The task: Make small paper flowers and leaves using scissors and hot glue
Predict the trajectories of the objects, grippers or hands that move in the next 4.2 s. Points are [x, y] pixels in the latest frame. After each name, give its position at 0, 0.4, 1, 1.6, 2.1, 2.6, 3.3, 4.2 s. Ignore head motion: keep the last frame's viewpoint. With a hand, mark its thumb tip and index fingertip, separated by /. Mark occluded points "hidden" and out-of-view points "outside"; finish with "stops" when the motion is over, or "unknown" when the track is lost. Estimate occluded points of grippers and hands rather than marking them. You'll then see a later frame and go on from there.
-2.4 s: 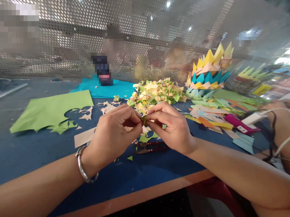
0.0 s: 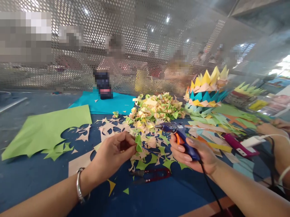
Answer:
small green paper flower: [138, 143] [141, 145] [141, 147] [141, 148] [141, 148] [141, 149] [130, 130] [129, 132]
blue hot glue gun: [179, 133] [179, 135] [173, 142] [173, 142] [173, 142] [173, 142] [177, 136] [167, 141]
left hand: [137, 147]/[133, 149] [138, 148]/[135, 150] [138, 149]/[136, 154] [137, 149]/[136, 155] [137, 150]/[136, 155] [137, 151]/[136, 156] [126, 136]/[126, 135] [125, 135]/[126, 135]
right hand: [187, 141]/[174, 142] [180, 149]/[180, 152] [170, 155]/[178, 161] [170, 156]/[179, 163] [170, 155]/[178, 163] [170, 155]/[179, 161] [169, 135]/[174, 142] [133, 170]/[132, 172]

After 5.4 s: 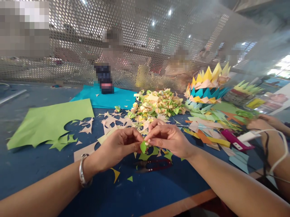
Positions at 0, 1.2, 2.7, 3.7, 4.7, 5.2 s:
small green paper flower: [144, 146] [146, 142] [144, 137] hidden hidden hidden
left hand: [144, 146]/[142, 145] [148, 142]/[143, 142] [140, 139]/[141, 141] [140, 137]/[143, 126] [140, 116]/[142, 108] [131, 128]/[128, 129]
right hand: [148, 143]/[146, 141] [150, 140]/[146, 132] [148, 138]/[147, 136] [162, 122]/[161, 120] [169, 114]/[169, 114] [166, 117]/[166, 117]

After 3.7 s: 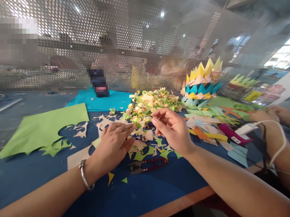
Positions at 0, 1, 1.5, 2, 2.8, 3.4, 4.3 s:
peach paper offcut: [78, 159] [78, 159] [78, 159] [78, 159] [78, 159] [93, 148] [93, 143]
pale yellow paper offcut: [97, 142] [97, 142] [97, 142] [100, 142] [106, 142] [113, 133] [118, 132]
left hand: [134, 137]/[137, 126] [133, 116]/[136, 108] [125, 129]/[122, 131] [121, 160]/[126, 147] [110, 140]/[106, 138] [114, 138]/[116, 123] [89, 113]/[89, 110]
right hand: [152, 120]/[152, 118] [160, 112]/[160, 112] [158, 115]/[158, 115] [153, 120]/[154, 119] [151, 123]/[152, 123] stops

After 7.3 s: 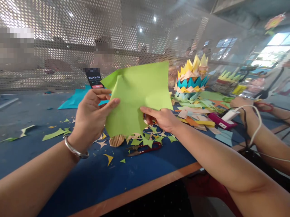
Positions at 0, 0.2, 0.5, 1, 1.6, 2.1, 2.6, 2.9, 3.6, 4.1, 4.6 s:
large green paper sheet: [137, 96] [136, 95] [135, 90] [135, 90] [114, 82] [114, 80] [113, 79] [113, 78] [122, 87] [126, 89] [126, 88]
round cardboard template: [117, 140] [117, 140] [117, 140] [117, 140] [117, 140] [117, 140] [116, 140] [116, 141] [129, 115] [129, 117] [128, 118]
right hand: [140, 108]/[148, 121] [141, 106]/[149, 119] [141, 105]/[151, 117] [141, 104]/[146, 115] [141, 110]/[144, 114] [121, 141]/[121, 133] [118, 146]/[115, 137] [118, 148]/[113, 137] [130, 123]/[128, 113] stops

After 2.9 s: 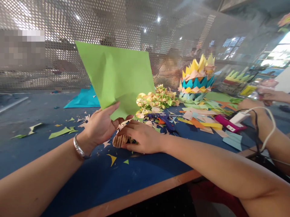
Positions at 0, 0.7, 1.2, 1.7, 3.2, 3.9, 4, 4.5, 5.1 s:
large green paper sheet: [119, 78] [128, 87] [132, 89] [134, 87] [137, 81] [133, 87] [130, 84] [126, 85] [116, 85]
round cardboard template: [120, 141] [132, 115] [132, 118] [132, 118] [131, 116] [131, 115] [128, 114] [126, 113] [121, 109]
red thread snips: [149, 150] [149, 150] [149, 150] [149, 150] [149, 150] [149, 150] [149, 150] [140, 154] [143, 130]
left hand: [121, 102]/[123, 96] [123, 108]/[127, 105] [126, 111]/[131, 109] [133, 120]/[135, 111] [134, 119]/[132, 108] [138, 117]/[135, 108] [135, 116]/[131, 108] [133, 115]/[128, 108] [130, 111]/[127, 109]
right hand: [122, 148]/[117, 137] [135, 123]/[133, 113] [136, 124]/[133, 114] [135, 124]/[132, 115] [137, 115]/[141, 116] [138, 115]/[143, 118] [137, 122]/[144, 124] [146, 154]/[150, 151] [141, 128]/[147, 127]

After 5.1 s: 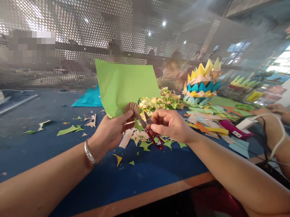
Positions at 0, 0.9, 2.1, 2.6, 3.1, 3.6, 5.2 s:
large green paper sheet: [126, 86] [125, 90] hidden [129, 76] [140, 79] [144, 81] hidden
round cardboard template: [132, 110] [133, 112] hidden [138, 111] [142, 115] [142, 114] hidden
red thread snips: [151, 131] [147, 128] [151, 111] [151, 113] [151, 111] [152, 112] [152, 114]
right hand: [149, 129]/[155, 129] [142, 122]/[146, 126] [152, 110]/[159, 120] [151, 110]/[158, 120] [151, 109]/[160, 120] [151, 109]/[161, 120] [152, 109]/[152, 123]

